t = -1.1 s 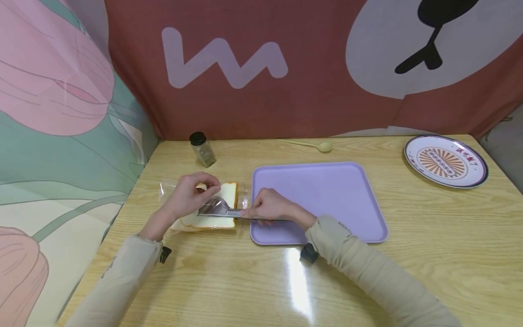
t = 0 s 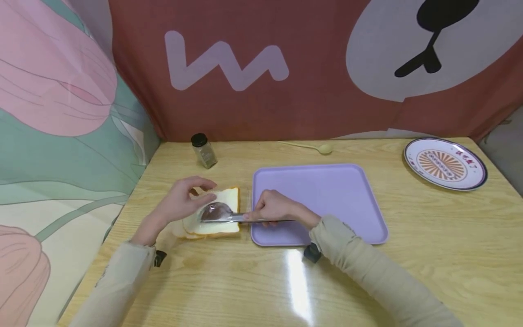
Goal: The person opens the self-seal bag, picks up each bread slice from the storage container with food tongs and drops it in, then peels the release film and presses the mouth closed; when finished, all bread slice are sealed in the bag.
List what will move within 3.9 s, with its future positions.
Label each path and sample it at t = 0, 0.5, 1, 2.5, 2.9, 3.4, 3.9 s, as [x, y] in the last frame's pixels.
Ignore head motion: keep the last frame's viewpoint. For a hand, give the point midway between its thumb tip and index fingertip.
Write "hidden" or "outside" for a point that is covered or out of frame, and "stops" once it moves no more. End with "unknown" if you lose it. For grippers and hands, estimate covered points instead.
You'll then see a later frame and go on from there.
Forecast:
metal food tongs: [248, 217] [247, 217] [250, 213] [262, 209] [275, 206] stops
left hand: [217, 193] [207, 203] [205, 202] [207, 205] [206, 205] [206, 204] [207, 201]
right hand: [255, 222] [256, 223] [258, 221] [272, 214] [285, 211] stops

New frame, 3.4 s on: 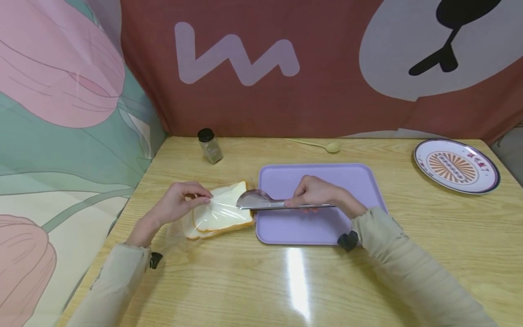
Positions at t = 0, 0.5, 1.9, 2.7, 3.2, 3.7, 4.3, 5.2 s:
metal food tongs: [285, 204] [283, 205] [284, 206] [279, 208] [275, 210] [274, 211] [271, 212] [270, 213]
white bread slice: [223, 206] [221, 207] [220, 208] [214, 210] [210, 211] [209, 210] stops
left hand: [212, 201] [214, 198] [183, 211] [179, 210] [182, 210] [182, 210] [181, 209] [198, 208]
right hand: [295, 209] [292, 210] [292, 211] [288, 214] [284, 216] [280, 217] [277, 218] [277, 220]

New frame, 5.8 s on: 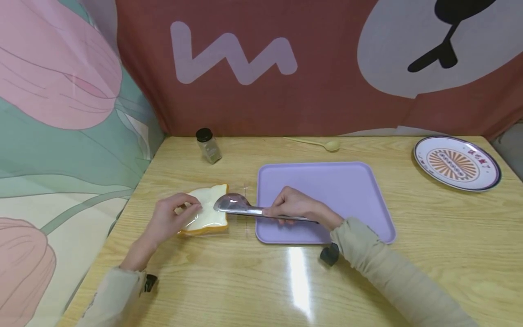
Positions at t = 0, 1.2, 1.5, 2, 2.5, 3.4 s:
metal food tongs: [266, 212] [260, 215] [259, 215] [269, 211] [291, 210] [362, 196]
right hand: [272, 219] [268, 221] [269, 222] [278, 218] [300, 215] [366, 203]

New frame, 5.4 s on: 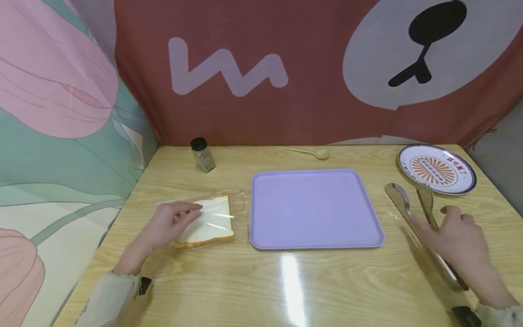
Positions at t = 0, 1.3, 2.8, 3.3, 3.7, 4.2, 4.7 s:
left hand: [202, 210] [233, 201] [221, 202] stops
right hand: [426, 212] [240, 195] [232, 186] [239, 190] stops

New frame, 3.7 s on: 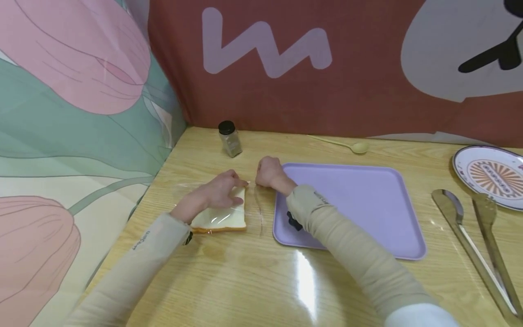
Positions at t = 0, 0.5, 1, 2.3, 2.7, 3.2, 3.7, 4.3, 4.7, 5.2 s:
left hand: [247, 193] [246, 193] [246, 193] [246, 193] [236, 200] [231, 200] stops

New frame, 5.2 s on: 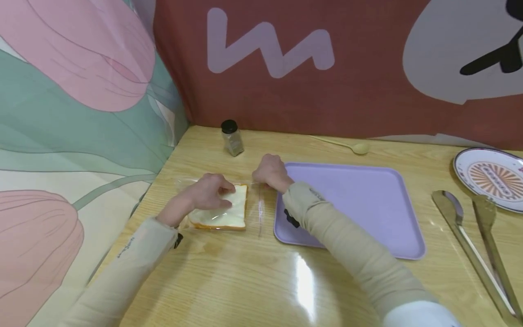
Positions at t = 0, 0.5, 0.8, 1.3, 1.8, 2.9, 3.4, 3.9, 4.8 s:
thin clear release film strip: [261, 210] [261, 210] [261, 210] [261, 210] [261, 208] [268, 197] [267, 202] [273, 210] [308, 224]
right hand: [263, 176] [267, 178] [264, 179] [260, 177] [267, 176] [275, 175] [269, 189] [287, 207] [339, 226]

